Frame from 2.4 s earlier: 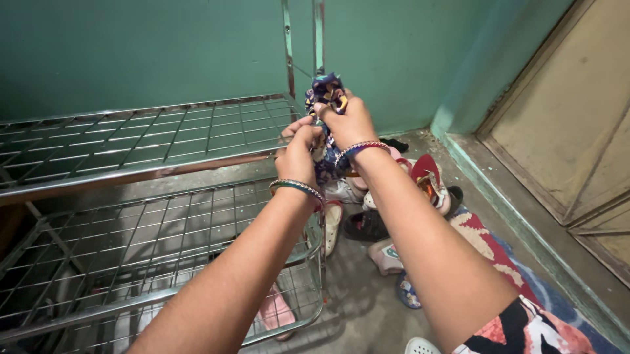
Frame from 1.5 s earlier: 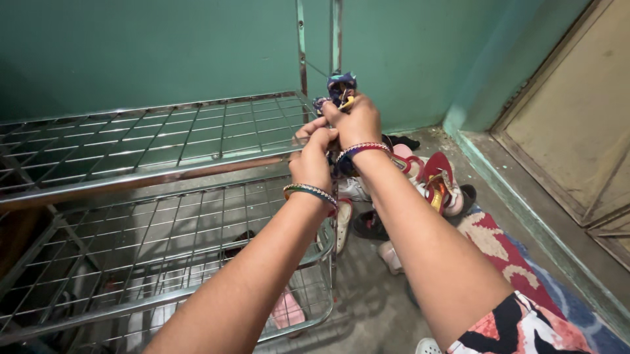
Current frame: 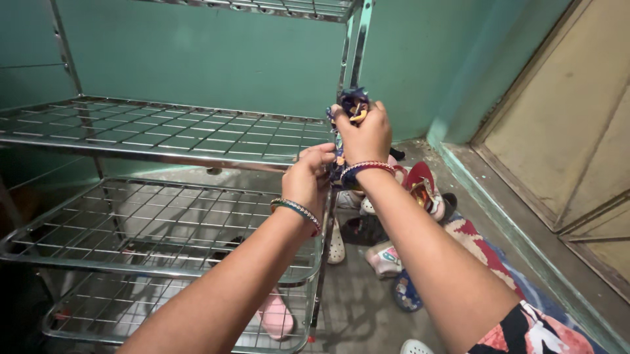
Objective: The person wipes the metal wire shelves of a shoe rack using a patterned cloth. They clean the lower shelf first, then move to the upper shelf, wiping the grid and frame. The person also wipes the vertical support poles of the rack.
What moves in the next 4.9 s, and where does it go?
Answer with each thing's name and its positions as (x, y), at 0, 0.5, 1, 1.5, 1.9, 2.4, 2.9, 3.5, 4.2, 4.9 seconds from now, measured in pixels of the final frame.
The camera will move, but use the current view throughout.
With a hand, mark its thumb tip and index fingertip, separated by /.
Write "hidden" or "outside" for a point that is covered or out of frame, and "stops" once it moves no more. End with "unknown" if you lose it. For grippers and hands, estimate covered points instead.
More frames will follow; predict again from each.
navy floral patterned cloth: (349, 113) (353, 109) (353, 113) (362, 149) (360, 187) (395, 113) (363, 59) (370, 63) (364, 63) (363, 61)
metal wire shoe rack: (197, 162) (190, 170) (194, 171) (179, 191) stops
left hand: (326, 158)/(331, 146) (328, 166)/(331, 153) (358, 193)/(333, 202) (370, 103)/(347, 78) (366, 76)/(345, 58) (356, 76)/(363, 69) (358, 89)/(354, 64) (357, 84)/(352, 57) (361, 81)/(358, 64) (362, 83)/(360, 65)
right hand: (333, 106)/(350, 111) (338, 91)/(367, 84) (337, 96)/(356, 92) (349, 119)/(355, 122) (351, 112)/(349, 117) (386, 82)/(395, 85) (355, 55)/(371, 29) (360, 60)/(369, 34) (358, 53)/(371, 30) (357, 56)/(370, 34)

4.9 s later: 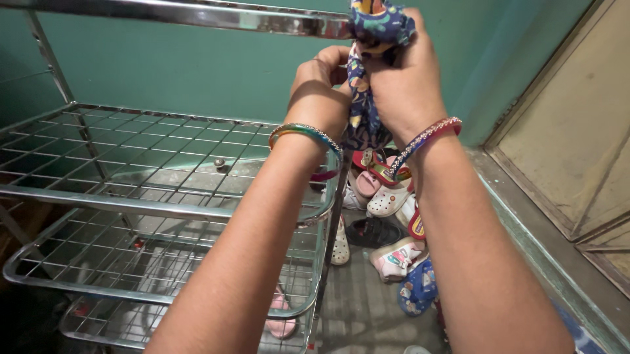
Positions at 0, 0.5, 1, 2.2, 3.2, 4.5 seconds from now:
navy floral patterned cloth: (366, 54) (359, 67) (351, 92) (343, 138) (345, 146) (285, 138)
metal wire shoe rack: (182, 187) (179, 184) (166, 166) (167, 166) (160, 174) (157, 147)
left hand: (366, 77)/(363, 59) (329, 52)/(336, 68) (320, 68)/(330, 54) (336, 107)/(320, 71) (336, 73)/(316, 76) (268, 95)/(272, 61)
right hand: (360, 49)/(374, 27) (358, 58)/(367, 42) (350, 68)/(366, 57) (326, 129)/(342, 113) (332, 141)/(335, 111) (266, 130)/(284, 129)

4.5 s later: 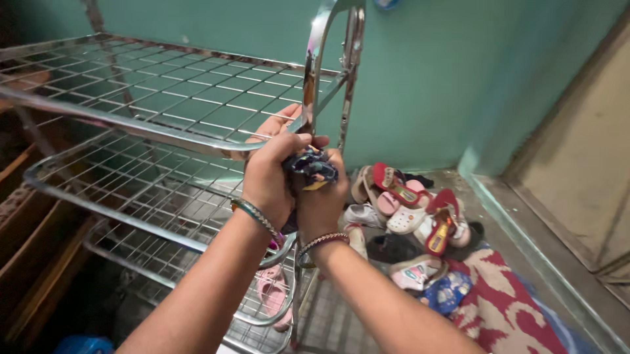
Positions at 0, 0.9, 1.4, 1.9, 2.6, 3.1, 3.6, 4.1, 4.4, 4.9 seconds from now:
navy floral patterned cloth: (311, 171) (219, 199) (138, 228) (133, 229) (123, 184) (72, 82) (80, 151) (139, 173) (154, 255) (142, 256)
metal wire shoe rack: (207, 177) (172, 175) (139, 176) (127, 176) (143, 185) (122, 194) (120, 200) (109, 200) (112, 195) (111, 192)
left hand: (301, 139)/(304, 108) (189, 169)/(222, 131) (77, 194)/(151, 148) (74, 174)/(133, 153) (98, 205)/(89, 227) (61, 163)/(56, 127) (55, 181)/(39, 128) (91, 194)/(94, 144) (107, 202)/(105, 157) (104, 194)/(99, 149)
right hand: (295, 164)/(311, 164) (209, 185)/(226, 171) (125, 210)/(152, 198) (128, 223)/(148, 198) (115, 187)/(115, 148) (44, 52)/(65, 43) (56, 134)/(96, 108) (123, 222)/(125, 182) (155, 251)/(161, 219) (145, 240)/(153, 219)

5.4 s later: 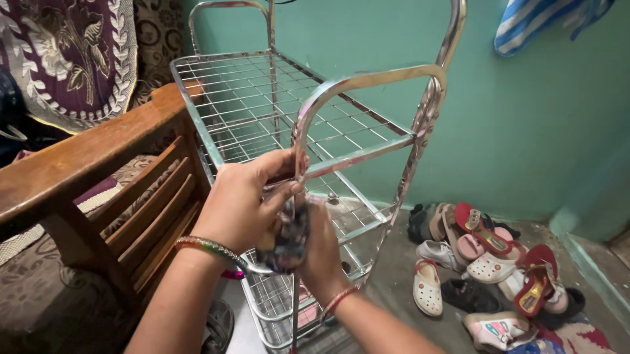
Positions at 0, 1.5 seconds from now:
navy floral patterned cloth: (285, 236) (329, 220)
left hand: (296, 187)/(299, 155) (298, 232)/(304, 205)
right hand: (286, 224)/(297, 204) (333, 243)/(320, 221)

